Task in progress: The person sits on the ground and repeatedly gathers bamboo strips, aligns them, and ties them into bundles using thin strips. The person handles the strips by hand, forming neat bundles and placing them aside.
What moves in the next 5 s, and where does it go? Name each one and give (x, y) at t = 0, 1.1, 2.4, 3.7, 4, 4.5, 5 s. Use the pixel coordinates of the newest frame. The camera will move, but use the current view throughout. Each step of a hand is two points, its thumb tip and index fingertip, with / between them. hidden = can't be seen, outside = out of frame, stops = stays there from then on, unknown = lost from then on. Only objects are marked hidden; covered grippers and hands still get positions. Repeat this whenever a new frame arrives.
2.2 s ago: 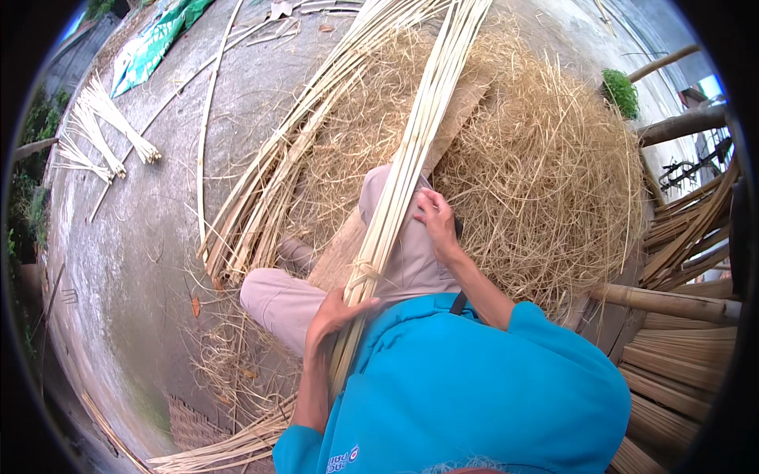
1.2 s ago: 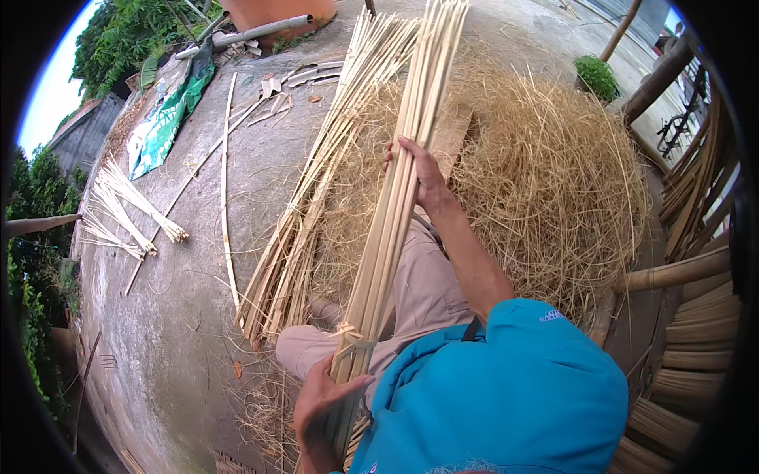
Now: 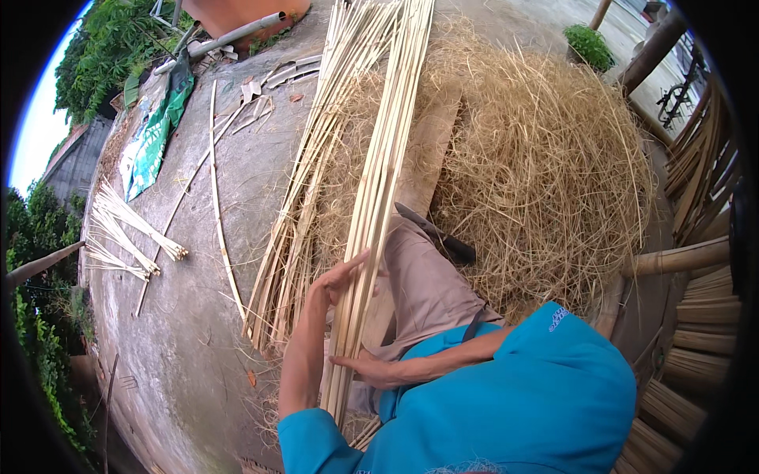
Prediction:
tied bundle of pale bamboo strips: (374, 207) (344, 349) (357, 355) (346, 366) (348, 361) (349, 356) (350, 285)
left hand: (367, 253)/(376, 268) (347, 422)/(348, 414) (363, 472)/(364, 466) (330, 439)/(330, 441) (327, 437)/(331, 438) (343, 422)/(356, 417) (313, 449)/(311, 444)
right hand: (331, 356)/(331, 349) (373, 179)/(358, 188) (366, 222)/(359, 228) (367, 222)/(356, 228) (366, 223)/(356, 229) (365, 225)/(355, 232) (349, 237)/(342, 247)

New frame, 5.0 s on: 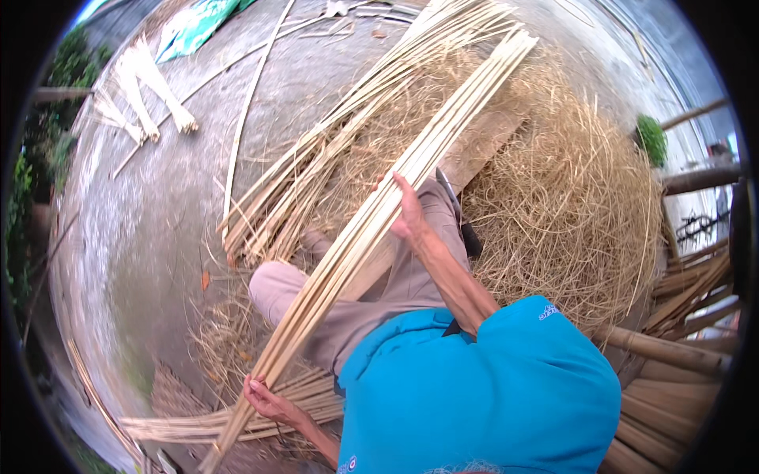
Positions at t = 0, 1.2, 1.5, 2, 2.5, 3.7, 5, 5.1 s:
tied bundle of pale bamboo strips: (374, 219) (315, 179) (274, 199) (220, 190) (266, 191) (185, 226) (256, 216) (251, 215)
left hand: (251, 377)/(248, 370) (281, 389)/(252, 346) (282, 416)/(292, 395) (244, 311)/(248, 312) (298, 290)/(303, 290) (330, 423)/(306, 425) (246, 317)/(270, 310) (256, 335)/(284, 324)
right hand: (393, 174)/(381, 180) (279, 231)/(274, 239) (249, 155)/(256, 163) (233, 130)/(246, 142) (260, 238)/(261, 250) (152, 253)/(162, 255) (271, 289)/(273, 287) (266, 283)/(269, 282)

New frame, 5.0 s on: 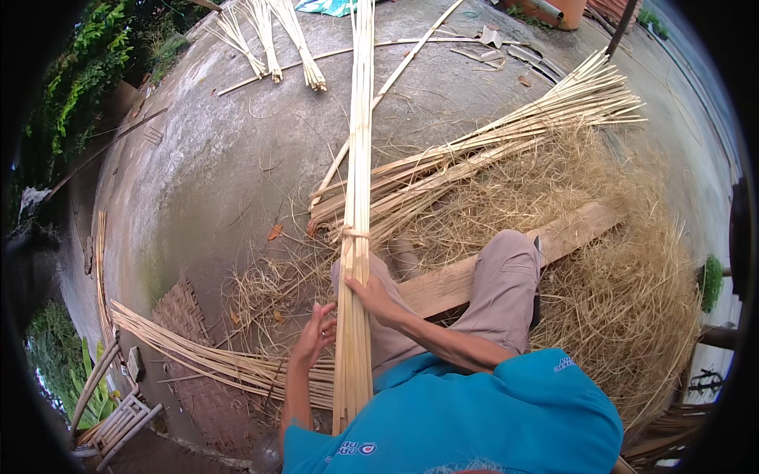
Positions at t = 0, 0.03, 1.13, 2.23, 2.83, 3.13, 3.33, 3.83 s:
tied bundle of pale bamboo strips: (357, 207) (353, 204) (438, 152) (388, 117) (385, 138) stops
left hand: (313, 298)/(333, 298) (315, 318)/(341, 317) (445, 250)/(495, 248) (397, 201)/(419, 212) (358, 290)/(367, 287) (320, 359)/(322, 358) (317, 391)/(313, 394) (292, 377)/(273, 378)
right hand: (347, 282)/(348, 279) (345, 274)/(345, 273) (512, 303)/(506, 252) (511, 290)/(509, 285) (508, 284)/(507, 282) (505, 282)/(509, 276) (507, 279)/(512, 276) (506, 274)/(515, 269)

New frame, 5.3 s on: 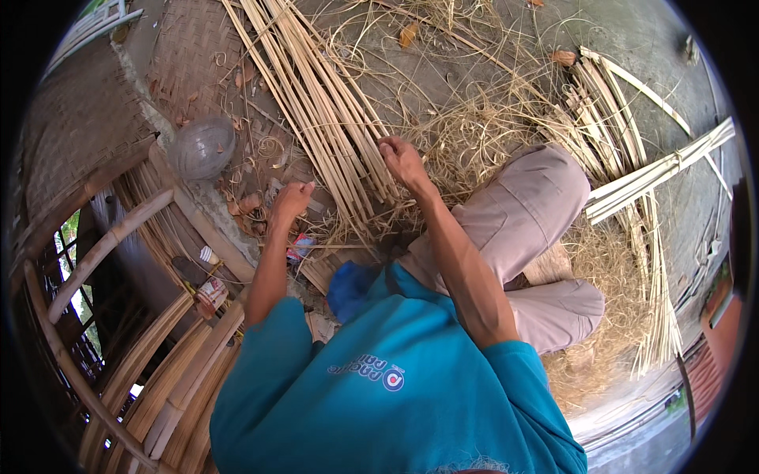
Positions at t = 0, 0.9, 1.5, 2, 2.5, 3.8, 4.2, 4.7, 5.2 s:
loose bundle of tan bamboo strips: (314, 95) (321, 82) (296, 92) (278, 87) (314, 75) hidden (659, 181) (635, 301) (570, 211)
left hand: (313, 182)/(302, 195) (320, 135)/(338, 142) (292, 153)/(328, 147) (279, 148)/(317, 141) (306, 48)/(354, 38) unknown
right hand: (384, 146)/(380, 143) (377, 136)/(379, 154) (338, 168)/(335, 176) (364, 158)/(357, 162) (441, 147)/(424, 159) (488, 218)/(498, 228) (484, 162)/(490, 139) (644, 317)/(648, 288) (608, 414)/(615, 403)

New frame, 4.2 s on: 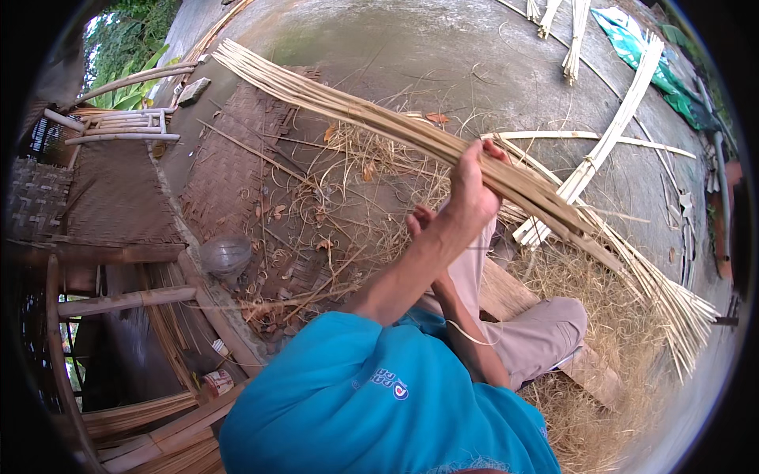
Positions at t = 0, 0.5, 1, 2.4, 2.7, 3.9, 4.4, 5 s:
loose bundle of tan bamboo strips: (427, 136) (476, 192) (472, 224) (501, 327) (502, 318) (540, 342) (538, 333) (523, 331)
left hand: (474, 141)/(485, 146) (609, 288)/(610, 298) (339, 163)/(340, 173) (364, 199)/(383, 190) (366, 185)/(340, 185) (624, 348)/(621, 349) (578, 322)/(564, 311) (539, 350)/(535, 338)
right hand: (407, 222)/(412, 212) (564, 238)/(555, 222) (646, 372)/(646, 358) (599, 441)/(594, 424) (587, 464)/(580, 453) (565, 472)/(564, 471) (605, 353)/(598, 377) (638, 405)/(627, 411)

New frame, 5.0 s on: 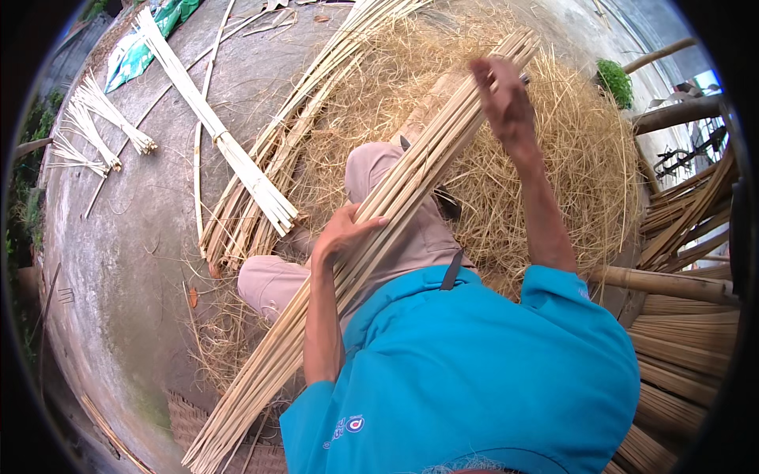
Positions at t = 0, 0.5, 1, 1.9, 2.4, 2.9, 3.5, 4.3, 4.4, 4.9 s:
loose bundle of tan bamboo strips: (370, 235) (368, 239) (374, 222) (392, 201) (391, 195) (389, 193) (389, 195) (389, 186) (390, 186) (384, 190)
left hand: (387, 221)/(379, 217) (380, 220)/(373, 218) (383, 224)/(376, 218) (380, 216)/(373, 220) (372, 209)/(365, 219) (368, 210)/(362, 219) (366, 212)/(360, 220) stops
right hand: (462, 74)/(476, 81) (539, 130)/(530, 137) (433, 196)/(429, 204) (517, 49)/(518, 66) (582, 63)/(567, 69) (490, 59)/(523, 38) (607, 25)/(600, 31) (517, 70)/(518, 69) (518, 69)/(514, 70) (539, 98)/(542, 107)

